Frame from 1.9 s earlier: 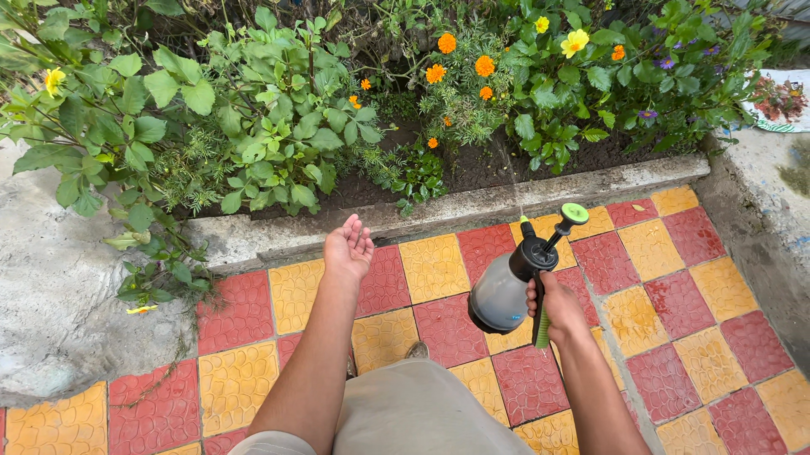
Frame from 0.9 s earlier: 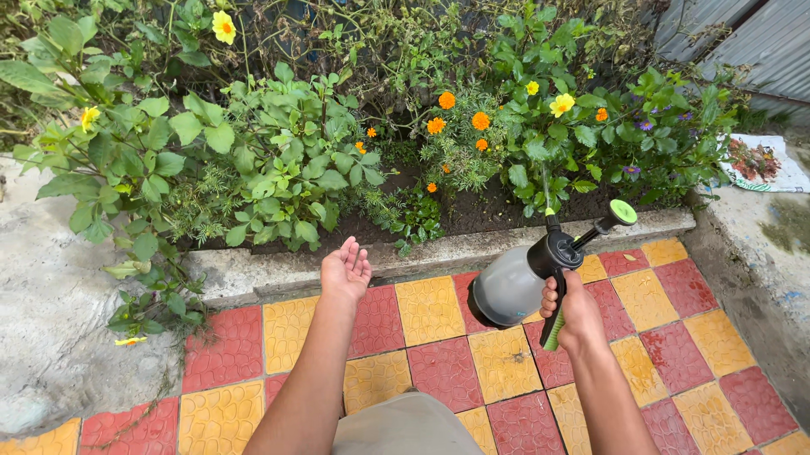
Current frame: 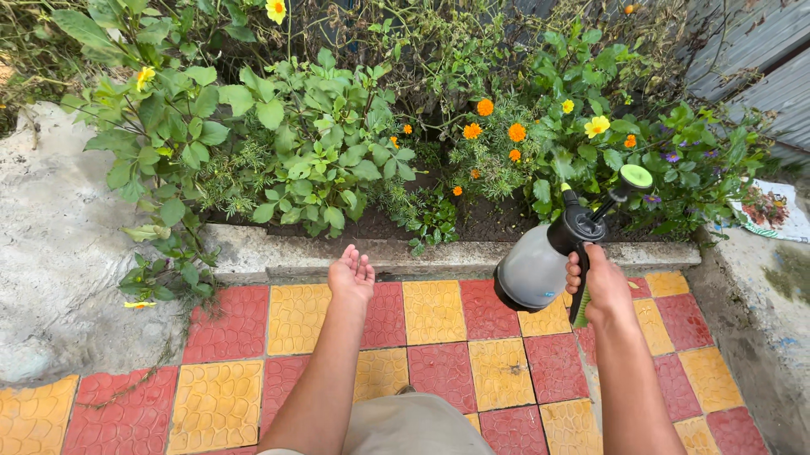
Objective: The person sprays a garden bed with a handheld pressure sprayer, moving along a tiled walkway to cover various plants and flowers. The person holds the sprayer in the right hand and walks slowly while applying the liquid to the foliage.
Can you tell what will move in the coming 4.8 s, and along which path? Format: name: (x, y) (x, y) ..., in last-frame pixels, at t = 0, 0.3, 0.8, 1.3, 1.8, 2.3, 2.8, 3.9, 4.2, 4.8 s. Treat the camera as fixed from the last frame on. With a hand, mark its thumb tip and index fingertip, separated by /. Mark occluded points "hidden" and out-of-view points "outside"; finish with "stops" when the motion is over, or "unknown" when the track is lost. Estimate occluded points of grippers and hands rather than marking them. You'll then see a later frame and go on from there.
gray pressure sprayer with black and green top: (548, 254) (548, 247) (521, 260) (507, 269) (520, 265) (566, 254) (558, 259) (527, 202) (525, 190) (559, 174)
left hand: (351, 263)/(351, 246) (333, 263)/(332, 245) (327, 236)/(327, 223) (336, 199)/(339, 185) (375, 201)/(367, 181) (442, 185)/(431, 162) (474, 225)/(473, 207) (443, 180)/(447, 163) (437, 176)/(440, 158) (470, 144)/(476, 123)
right hand: (586, 245)/(574, 261) (587, 239)/(574, 249) (564, 256)/(547, 267) (539, 262)/(526, 278) (558, 259)/(545, 273) (593, 247)/(583, 258) (574, 250)/(567, 265) (547, 191)/(542, 207) (545, 178)/(540, 194) (578, 168)/(570, 179)

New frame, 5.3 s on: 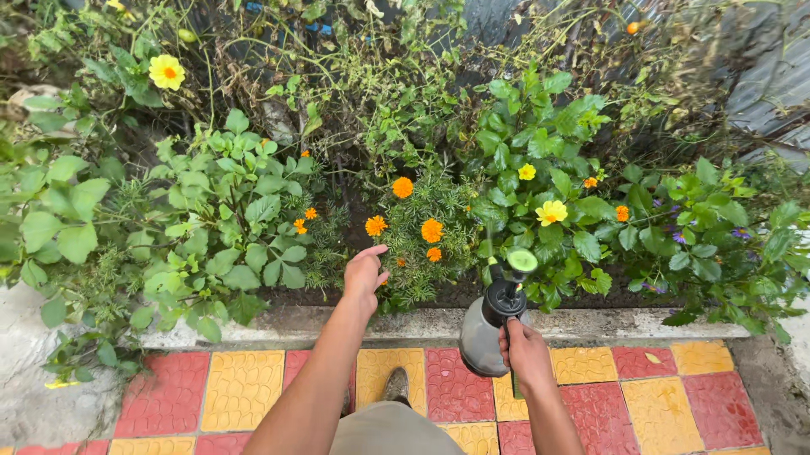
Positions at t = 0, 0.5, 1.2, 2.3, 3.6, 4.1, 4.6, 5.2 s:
gray pressure sprayer with black and green top: (492, 324) (467, 331) (412, 351) (401, 366) (384, 309) (394, 300) (397, 303) (398, 307)
left hand: (373, 268)/(387, 247) (344, 292)/(355, 274) (236, 353)/(239, 376) (253, 435)/(228, 425) (253, 368)/(233, 362) (246, 369)/(245, 352) (247, 368)/(243, 353) (242, 372)/(235, 356)
right hand: (511, 319)/(501, 338) (483, 324)/(476, 344) (423, 337)/(426, 361) (409, 342)/(416, 366) (389, 290)/(399, 308) (404, 279)/(406, 300) stops

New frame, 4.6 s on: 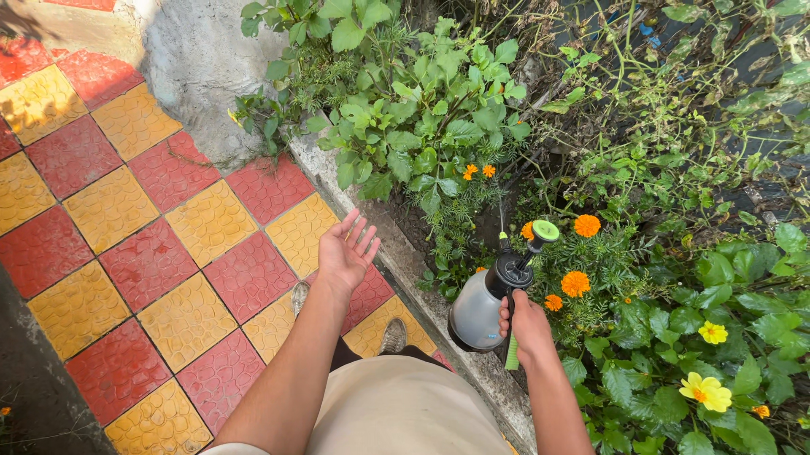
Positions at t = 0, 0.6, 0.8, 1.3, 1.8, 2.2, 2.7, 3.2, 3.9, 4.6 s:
gray pressure sprayer with black and green top: (489, 301) (482, 304) (475, 307) (462, 302) (447, 300) (442, 285) (405, 266) (387, 286) (387, 340) (407, 405)
left hand: (350, 224)/(355, 211) (344, 222)/(349, 208) (346, 225)/(351, 211) (337, 224)/(343, 212) (328, 233)/(335, 222) (307, 235)/(314, 226) (277, 197)/(288, 191) (283, 186)/(297, 181) (291, 242)/(302, 233) (292, 277)/(303, 264)
right hand: (517, 292)/(501, 306) (509, 289)/(495, 299) (504, 288)/(490, 298) (486, 284)/(473, 296) (462, 288)/(452, 305) (454, 277)/(443, 295) (422, 263)/(410, 277) (397, 286)/(387, 301) (407, 340)/(391, 354) (425, 402)/(409, 413)

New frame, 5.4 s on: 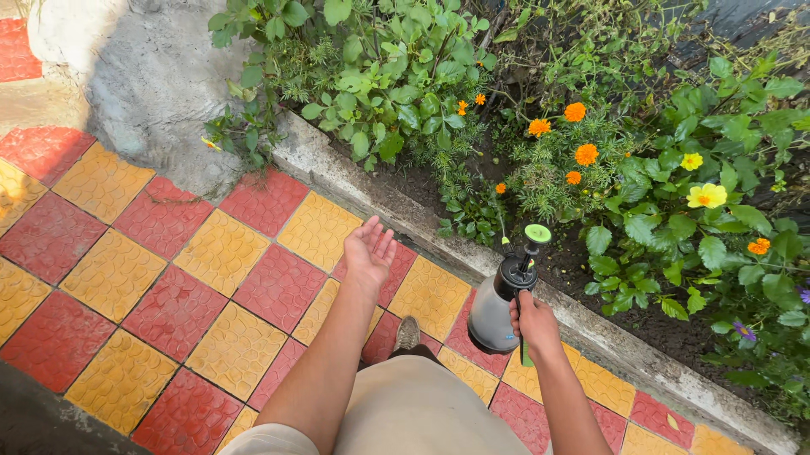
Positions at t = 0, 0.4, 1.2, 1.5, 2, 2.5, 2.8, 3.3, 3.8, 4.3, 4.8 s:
gray pressure sprayer with black and green top: (502, 301) (474, 288) (439, 260) (439, 260) (445, 255) (447, 232) (443, 224) (441, 213) (444, 202) (423, 228) (418, 234)
left hand: (370, 228)/(375, 218) (340, 226)/(346, 216) (300, 218)/(304, 207) (298, 219)/(302, 208) (304, 218)/(307, 207) (298, 214)/(302, 202) (293, 212)/(297, 200) (262, 209)/(264, 197) (278, 209)/(290, 199) (270, 216)/(289, 207) (247, 218)/(258, 199)
right hand: (521, 294)/(509, 309) (491, 283)/(485, 299) (451, 250)/(445, 268) (452, 248)/(445, 268) (457, 244)/(451, 262) (461, 220)/(455, 240) (462, 211)/(449, 230) (463, 201)/(450, 221) (470, 187)/(455, 208) (445, 208)/(435, 233) (432, 216)/(425, 238)

